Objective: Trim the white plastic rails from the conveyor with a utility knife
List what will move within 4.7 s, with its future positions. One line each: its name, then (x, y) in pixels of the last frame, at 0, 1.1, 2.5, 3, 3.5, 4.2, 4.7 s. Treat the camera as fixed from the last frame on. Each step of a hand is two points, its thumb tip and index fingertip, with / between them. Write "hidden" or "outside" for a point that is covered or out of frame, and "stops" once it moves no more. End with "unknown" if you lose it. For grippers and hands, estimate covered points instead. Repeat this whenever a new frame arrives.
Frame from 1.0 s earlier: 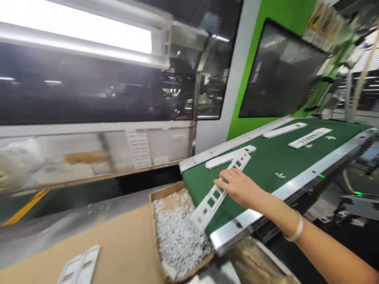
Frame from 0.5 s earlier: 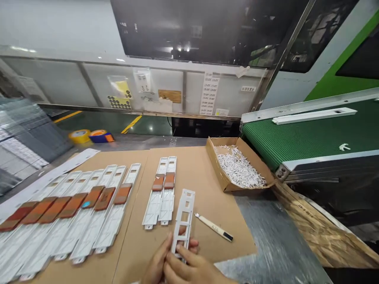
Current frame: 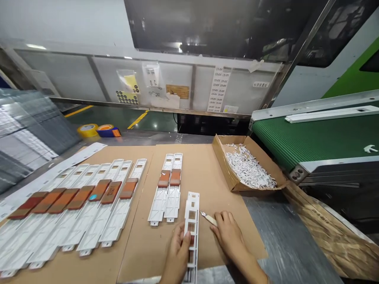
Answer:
white slotted plastic rail: (191, 241) (200, 230) (201, 227) (201, 226) (200, 223) (200, 226) (200, 227)
cream-handled utility knife: (213, 221) (215, 214) (215, 203) (215, 194) (201, 184) (213, 209) (210, 217)
left hand: (190, 229)/(188, 221) (203, 233)/(204, 219) (200, 231)/(205, 221) (200, 228)/(205, 221) (200, 224)/(204, 218) (201, 227)/(204, 221) (201, 227)/(204, 219)
right hand: (215, 219)/(215, 220) (215, 214)/(215, 213) (210, 199)/(217, 207) (208, 195)/(213, 199) (199, 191)/(203, 192) (208, 207)/(204, 200) (206, 213)/(203, 210)

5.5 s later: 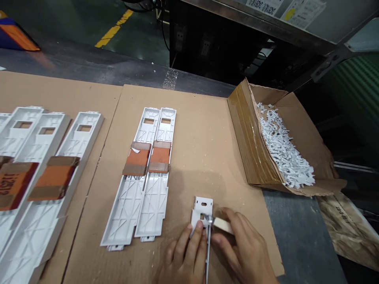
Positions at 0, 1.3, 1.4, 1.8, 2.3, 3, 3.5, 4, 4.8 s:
white slotted plastic rail: (200, 249) (200, 249) (199, 250) (199, 251) (199, 251) (199, 253) (202, 259) (196, 247) (199, 245)
cream-handled utility knife: (227, 226) (224, 225) (224, 225) (231, 221) (231, 197) (238, 196) (272, 251) (254, 240) (225, 224)
left hand: (201, 253)/(206, 233) (201, 254)/(206, 233) (200, 254)/(206, 233) (202, 254)/(206, 233) (202, 255)/(206, 234) (203, 257)/(206, 233) outside (195, 280)/(208, 245) (204, 273)/(200, 255)
right hand: (219, 230)/(218, 215) (223, 225)/(227, 230) (222, 226)/(227, 231) (224, 221)/(230, 221) (219, 205)/(229, 202) (227, 199)/(234, 200) (274, 254)/(260, 247) unknown

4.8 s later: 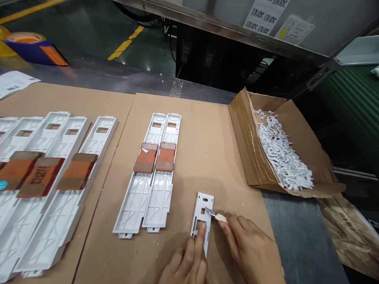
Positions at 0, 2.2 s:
cream-handled utility knife: (224, 220) (217, 185)
left hand: (205, 265)/(201, 250) (202, 255)/(202, 253)
right hand: (225, 222)/(224, 220) (213, 200)/(218, 199)

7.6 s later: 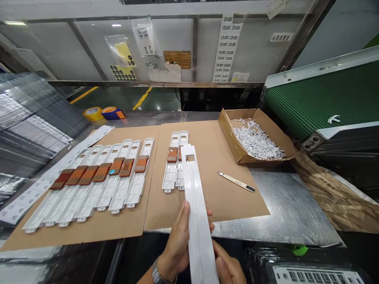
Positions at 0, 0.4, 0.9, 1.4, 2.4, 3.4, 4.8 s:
cream-handled utility knife: (237, 182) (233, 179) (233, 209) (227, 251) (218, 278) (220, 276) (248, 253)
white plastic rail with one square hole: (197, 217) (178, 201) (177, 200) (178, 202) (169, 195) (173, 196) (169, 185)
left hand: (187, 199)/(209, 210) (168, 187)/(190, 196) (163, 186)/(186, 191) (166, 188)/(189, 194) (158, 184)/(170, 173) (163, 183)/(174, 174) (185, 195)/(163, 173)
right hand: (218, 250)/(204, 232) (234, 181)/(232, 178) (236, 211)/(231, 204) (225, 250)/(214, 237) (210, 267)/outside (211, 264)/outside (237, 254)/(228, 237)

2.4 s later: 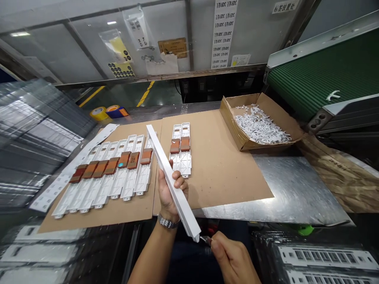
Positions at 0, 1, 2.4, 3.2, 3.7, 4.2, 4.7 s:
cream-handled utility knife: (214, 244) (216, 242) (242, 222) (235, 213) (234, 212) (244, 211) (272, 203)
white plastic rail with one square hole: (172, 181) (176, 181) (170, 171) (164, 171) (162, 172) (171, 178) (176, 210)
left hand: (161, 171)/(171, 161) (165, 170)/(175, 162) (186, 178)/(165, 161) (184, 177)/(165, 166) (184, 178)/(164, 167) (183, 179)/(168, 167) unknown
right hand: (212, 241)/(220, 260) (213, 239)/(221, 258) (237, 230)/(228, 215) (230, 222)/(228, 210) (230, 221)/(228, 208) (238, 220)/(237, 206) (246, 203)/(242, 189)

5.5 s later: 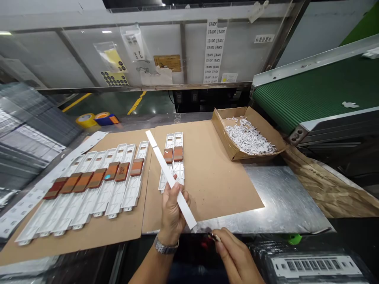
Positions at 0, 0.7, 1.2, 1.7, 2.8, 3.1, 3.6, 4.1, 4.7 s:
cream-handled utility knife: (217, 238) (211, 238) (211, 249) (218, 233) (213, 228) (216, 227) (244, 213) (233, 184) (213, 175)
white plastic rail with one square hole: (171, 180) (176, 181) (175, 176) (171, 184) (149, 181) (146, 181) (197, 195) (204, 194) (205, 185)
left hand: (181, 182)/(177, 178) (186, 183)/(182, 183) (180, 180)/(181, 178) (173, 181)/(174, 179) (181, 188)/(162, 186) (181, 188)/(161, 187) (200, 211)/(198, 194) (199, 212)/(196, 190) (210, 198)/(206, 182)
right hand: (217, 242)/(211, 248) (209, 235)/(212, 253) (209, 242)/(211, 262) (218, 239)/(209, 218) (214, 235)/(209, 220) (217, 232)/(212, 217) (242, 219)/(239, 203) (234, 187)/(230, 180) (213, 175)/(214, 175)

